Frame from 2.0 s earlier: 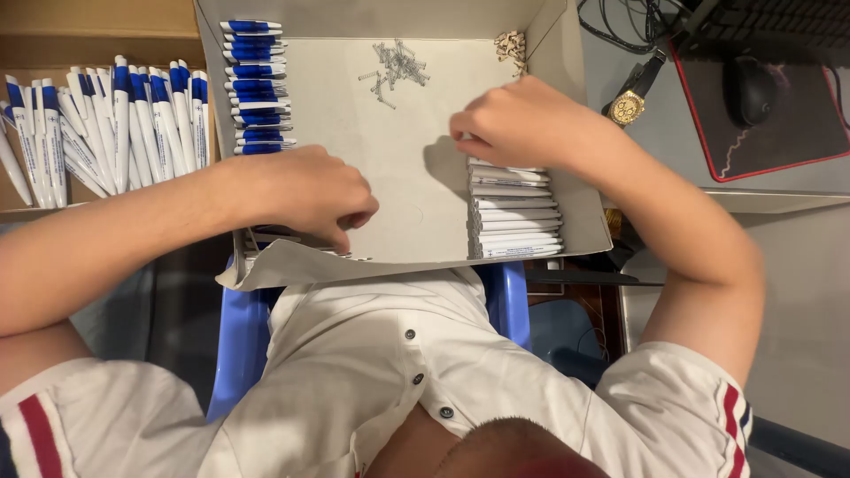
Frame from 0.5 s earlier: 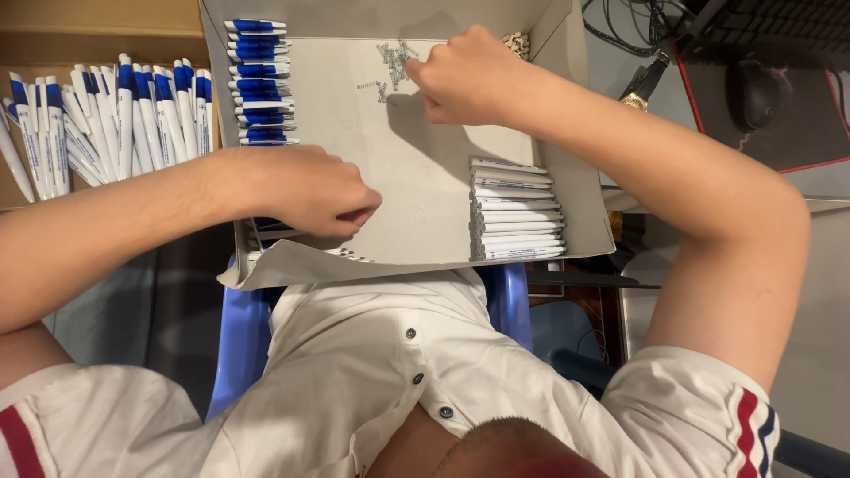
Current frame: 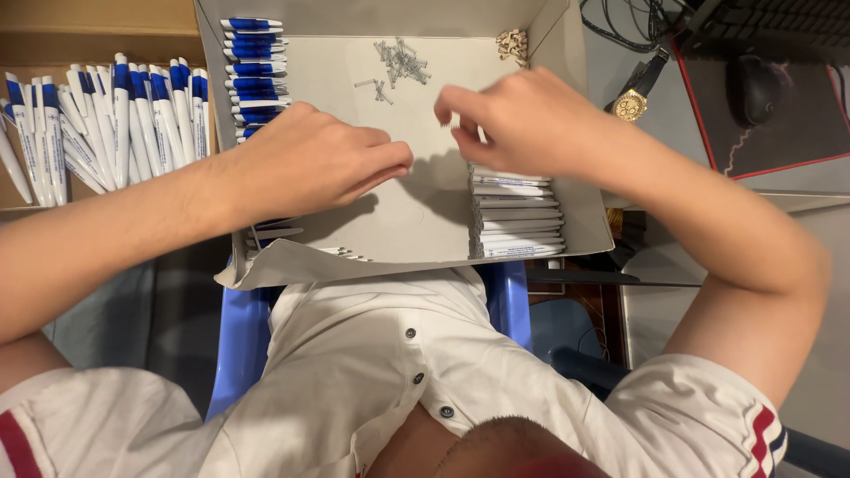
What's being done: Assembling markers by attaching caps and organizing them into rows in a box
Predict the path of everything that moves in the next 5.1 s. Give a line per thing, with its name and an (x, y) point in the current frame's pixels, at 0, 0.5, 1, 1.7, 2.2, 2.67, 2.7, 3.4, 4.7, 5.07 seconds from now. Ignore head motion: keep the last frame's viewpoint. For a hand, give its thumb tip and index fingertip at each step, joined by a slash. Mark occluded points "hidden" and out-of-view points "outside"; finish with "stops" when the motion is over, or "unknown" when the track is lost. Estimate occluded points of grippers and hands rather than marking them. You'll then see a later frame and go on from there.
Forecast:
white pen barrel: hidden hidden hidden hidden hidden hidden hidden hidden (485, 155) (469, 200)
thin pen ink refill: hidden (430, 207) (430, 204) (415, 202) (405, 200) (358, 175) (358, 175) (355, 155) (393, 170) (420, 193)
small metal spring: hidden (441, 203) (450, 203) (430, 201) (416, 200) (377, 174) (377, 172) (375, 154) (401, 170) (428, 194)
left hand: (396, 168)/(380, 159) (383, 179)/(405, 197) (410, 201)/(407, 199) (412, 192)/(414, 202) (397, 192)/(370, 199) (365, 171)/(347, 172) (364, 169)/(347, 171) (364, 149)/(343, 151) (383, 153)/(361, 163) (374, 160)/(387, 184)
right hand: (469, 130)/(450, 116) (453, 198)/(458, 197) (452, 210)/(442, 200) (445, 219)/(433, 196) (469, 126)/(476, 123) (489, 132)/(491, 123) (489, 133)/(491, 124) (480, 143)/(486, 132) (474, 140)/(468, 141) (443, 196)/(432, 188)

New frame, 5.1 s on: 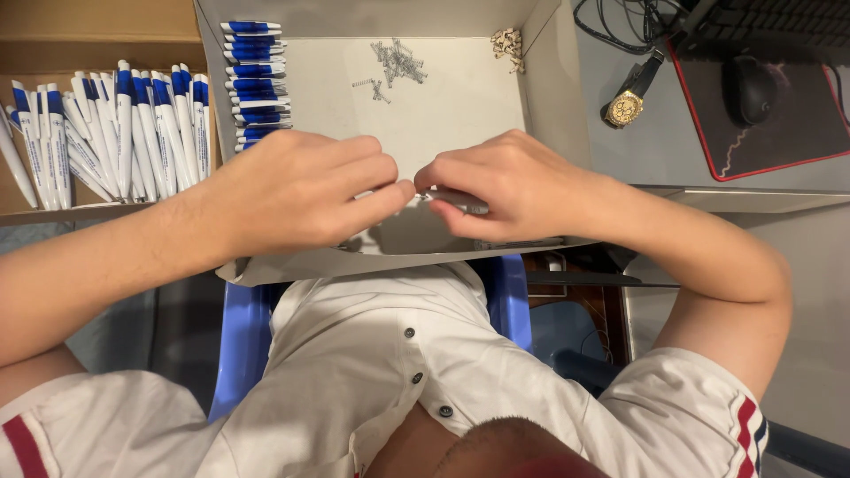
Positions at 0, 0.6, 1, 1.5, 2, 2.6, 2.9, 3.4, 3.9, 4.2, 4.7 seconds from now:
white pen barrel: (465, 202) (465, 205) (458, 200) (428, 213) (415, 218) (407, 219) (402, 225) hidden hidden hidden hidden
left hand: (371, 164)/(384, 187) (370, 171)/(371, 198) (418, 200)/(387, 203) (384, 173)/(377, 208) (397, 212)/(370, 211) (386, 189)/(374, 210) (386, 187)/(376, 211) (387, 190)/(381, 216) (387, 194)/(382, 217) stops
right hand: (439, 198)/(428, 190) (429, 213)/(421, 201) (424, 222)/(438, 203) (441, 146)/(441, 146) (493, 60)/(506, 57) (497, 65)/(504, 61) (512, 61)/(507, 59) (520, 54)/(508, 54) (526, 57)/(512, 62) stops

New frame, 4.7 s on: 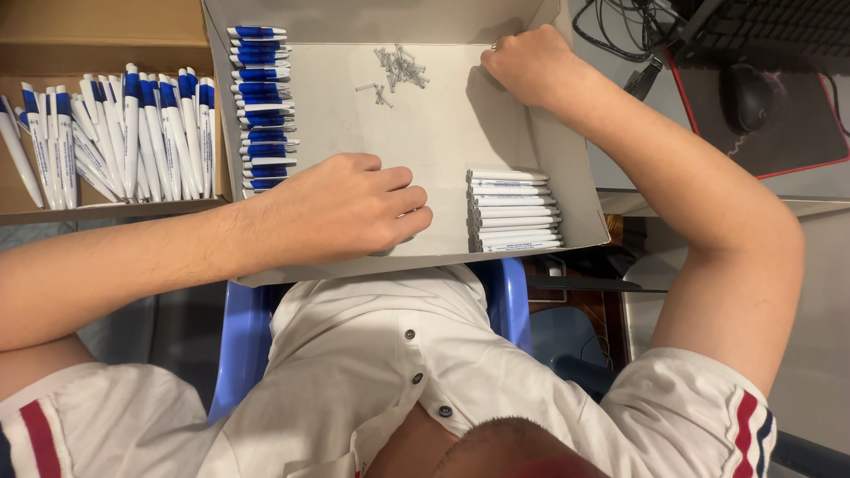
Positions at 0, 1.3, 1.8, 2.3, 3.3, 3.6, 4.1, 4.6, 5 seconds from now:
white pen barrel: hidden hidden hidden (424, 227) (415, 223) (411, 219) (409, 208) hidden hidden
small cream plastic pen insert: hidden hidden hidden (511, 86) (420, 222) (414, 218) (413, 208) (415, 197) (413, 196)
left hand: (394, 200)/(388, 219) (392, 202)/(387, 222) (390, 204)/(387, 226) (423, 228)/(398, 222) (420, 231)/(382, 226) (418, 225)/(378, 221) (417, 216)/(387, 215) (417, 204)/(394, 197) (416, 205)/(393, 199)
right hand: (527, 66)/(510, 69) (505, 54)/(497, 42) (523, 46)/(507, 45) (501, 66)/(476, 67) (433, 211)/(429, 216) (430, 215)/(427, 229) (423, 215)/(423, 220) (426, 197)/(426, 195) (423, 191)/(426, 190)

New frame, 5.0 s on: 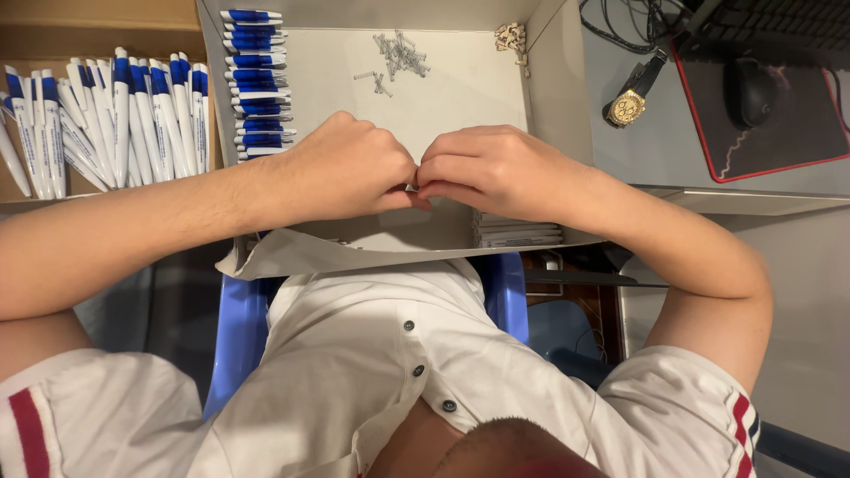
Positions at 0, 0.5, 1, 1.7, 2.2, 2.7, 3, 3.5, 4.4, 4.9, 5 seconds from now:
white pen barrel: hidden hidden hidden hidden (415, 184) (414, 186) (416, 187) (447, 171) (501, 150) (505, 145) (508, 144)
left hand: (414, 197)/(390, 190) (406, 194)/(385, 191) (408, 194)/(379, 193) (407, 193)/(382, 192) (408, 192)/(383, 191) (342, 179)/(317, 155) (273, 147)/(267, 127) (271, 138)/(270, 142) (304, 115)/(307, 107) (319, 113)/(326, 103) (321, 110)/(328, 99)
right hand: (421, 183)/(425, 181) (423, 186)/(427, 186) (421, 182)/(422, 182) (414, 187)/(421, 186) (421, 177)/(423, 177) (421, 175)/(415, 162) (426, 179)/(413, 165) (454, 155)/(444, 151) (506, 113)/(488, 111) (509, 101)/(492, 99) (510, 100)/(493, 98)

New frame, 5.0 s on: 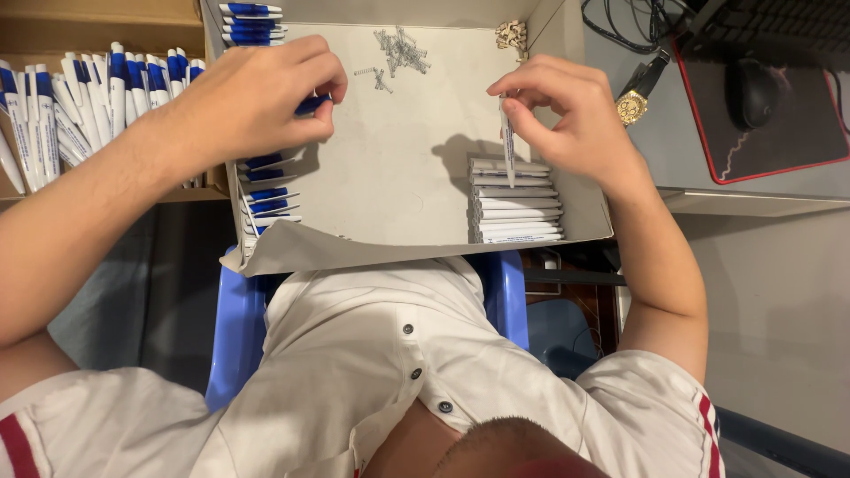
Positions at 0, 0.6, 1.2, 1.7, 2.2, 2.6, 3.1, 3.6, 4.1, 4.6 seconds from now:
white pen barrel: (509, 143) (535, 152) (446, 168) (474, 191) (476, 189) (476, 186) (472, 188) (467, 183) (460, 206) (461, 189)
blue pen cap with white clip: (309, 105) (315, 72) (410, 168) (411, 175) (413, 181) (414, 186) (423, 191) (388, 185) (357, 210) (353, 195)
left hand: (319, 107)/(326, 97) (334, 78)/(340, 69) (397, 180)/(416, 159) (409, 188)/(424, 186) (416, 202)/(421, 169) (417, 204)/(418, 176) (418, 194)/(418, 184) (397, 201)/(403, 168) (376, 215)/(381, 192) (386, 199)/(372, 185)
right hand: (510, 99)/(494, 96) (510, 99)/(497, 102) (456, 170)/(439, 157) (438, 182)/(438, 174) (435, 193)/(435, 168) (431, 199)/(436, 162) (433, 195)/(439, 160) (467, 216)/(461, 151) (502, 202)/(511, 196) (507, 186)/(503, 178)

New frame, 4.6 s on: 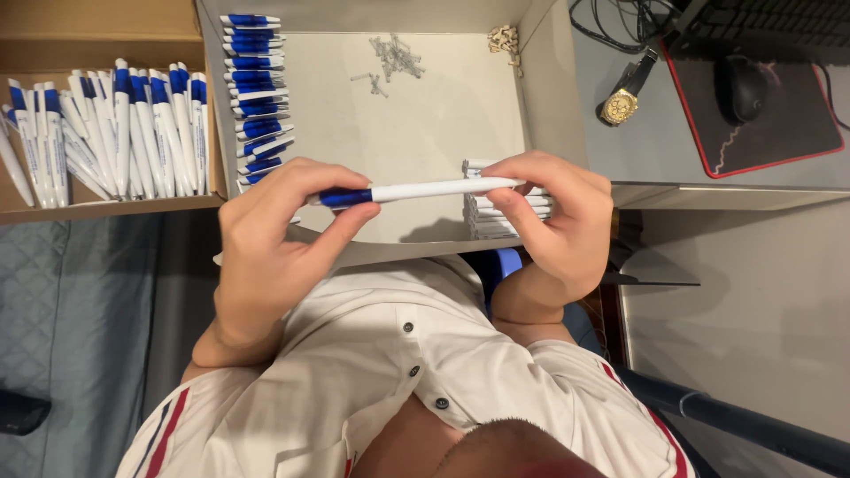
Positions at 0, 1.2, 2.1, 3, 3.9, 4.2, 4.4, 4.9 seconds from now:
white pen barrel: (449, 189) (459, 193) (460, 186) (456, 183) (462, 189) (459, 193) (458, 196) (462, 201)
blue pen cap with white clip: (344, 198) (362, 199) (358, 199) (355, 201) (361, 199) stops
left hand: (376, 201)/(361, 187) (396, 207)/(378, 185) (393, 204)/(386, 186) (382, 196)/(388, 184) (397, 210)/(390, 189) (398, 210)/(391, 191) stops
right hand: (494, 184)/(491, 177) (517, 175)/(512, 215) (537, 184)/(492, 178) (500, 174)/(493, 168) (506, 175)/(499, 195) (511, 176)/(502, 214) (516, 178)/(511, 227) (527, 175)/(530, 236)

